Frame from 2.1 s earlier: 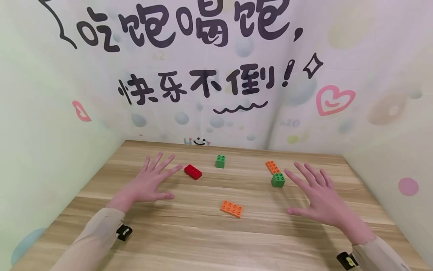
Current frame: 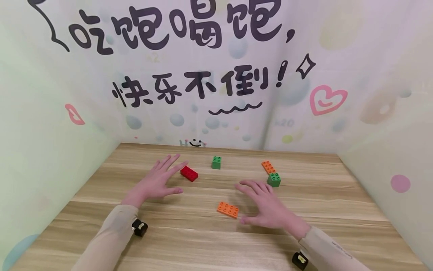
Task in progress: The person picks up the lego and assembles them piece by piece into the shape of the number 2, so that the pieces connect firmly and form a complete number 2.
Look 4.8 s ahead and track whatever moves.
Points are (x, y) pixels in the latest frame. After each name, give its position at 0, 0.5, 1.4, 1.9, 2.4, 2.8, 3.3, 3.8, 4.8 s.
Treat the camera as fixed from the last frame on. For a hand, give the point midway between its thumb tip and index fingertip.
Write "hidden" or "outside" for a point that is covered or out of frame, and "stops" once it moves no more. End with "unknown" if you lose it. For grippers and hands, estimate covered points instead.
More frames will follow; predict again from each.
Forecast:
left hand: (185, 176) (187, 175) (194, 170) (200, 165) (205, 162) (211, 160) (218, 159) stops
right hand: (236, 202) (231, 206) (230, 210) (231, 210) (234, 208) stops

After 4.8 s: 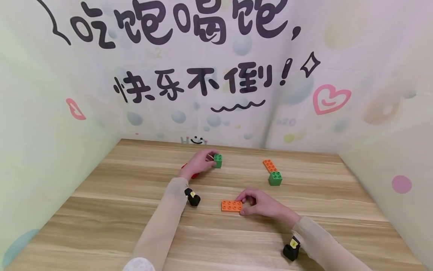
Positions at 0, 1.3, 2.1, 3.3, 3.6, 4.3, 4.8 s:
green square lego brick: (217, 160) (214, 171) (218, 182) (224, 194) stops
left hand: (217, 159) (213, 169) (217, 181) (223, 192) stops

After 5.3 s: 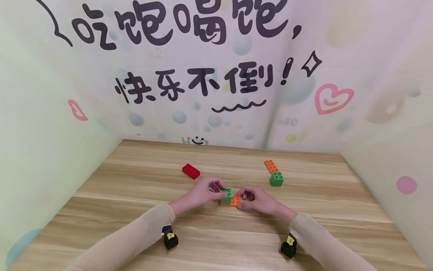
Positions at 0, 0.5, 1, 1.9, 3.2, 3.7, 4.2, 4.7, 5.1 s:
left hand: (227, 193) (227, 192) (227, 192) (226, 193) (227, 193) (227, 193) (225, 190) (205, 170) (196, 163)

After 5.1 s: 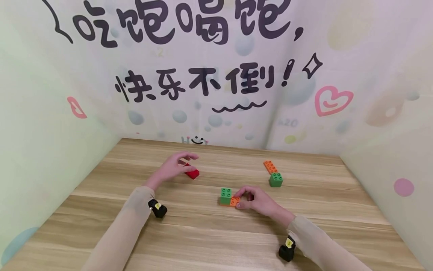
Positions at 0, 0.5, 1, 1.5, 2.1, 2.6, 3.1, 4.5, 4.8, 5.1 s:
red rectangular lego brick: (191, 172) (191, 172) (191, 171) (192, 172) (196, 173) (201, 171) (210, 171) (227, 185) (230, 187) (231, 188)
left hand: (196, 163) (192, 167) (192, 170) (191, 171) (192, 173) (197, 171) (206, 172) (223, 185) (225, 187) (227, 188)

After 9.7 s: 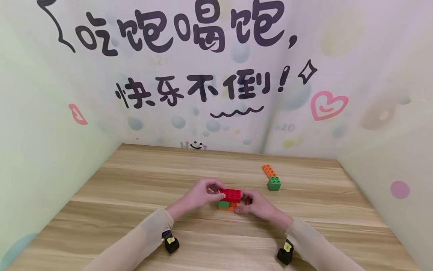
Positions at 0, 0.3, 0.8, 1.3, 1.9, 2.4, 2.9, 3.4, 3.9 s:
right hand: (234, 206) (235, 205) (241, 200) (248, 190) (265, 174) (271, 173) (273, 178) (273, 183) (273, 182)

